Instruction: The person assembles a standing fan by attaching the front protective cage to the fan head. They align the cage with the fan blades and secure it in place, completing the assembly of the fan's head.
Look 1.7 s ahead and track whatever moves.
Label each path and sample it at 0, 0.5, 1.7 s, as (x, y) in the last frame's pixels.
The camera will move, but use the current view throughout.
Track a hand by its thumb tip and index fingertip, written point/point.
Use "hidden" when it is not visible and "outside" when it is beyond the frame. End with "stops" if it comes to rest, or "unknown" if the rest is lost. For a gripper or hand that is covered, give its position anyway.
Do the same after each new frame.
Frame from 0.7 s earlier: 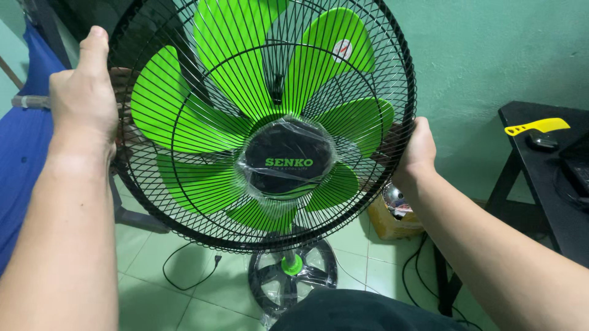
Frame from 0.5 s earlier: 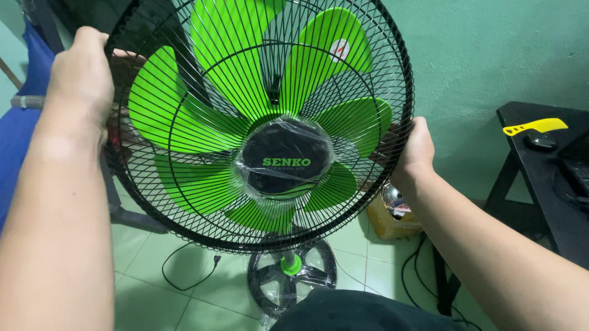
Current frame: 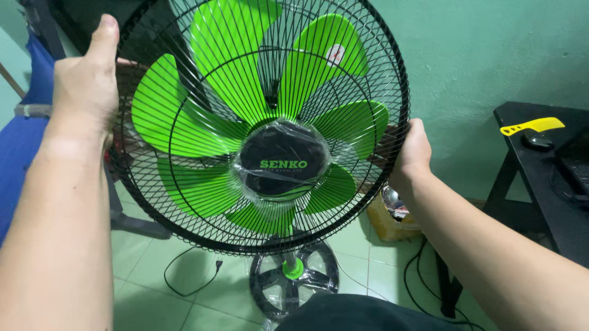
black wire front fan cage with SENKO badge: (281, 157) (288, 150) (291, 141)
left hand: (108, 18)/(127, 58) (121, 17)/(151, 49) outside/(179, 13)
right hand: (408, 121)/(388, 125) (411, 117)/(392, 121) (418, 114)/(399, 118)

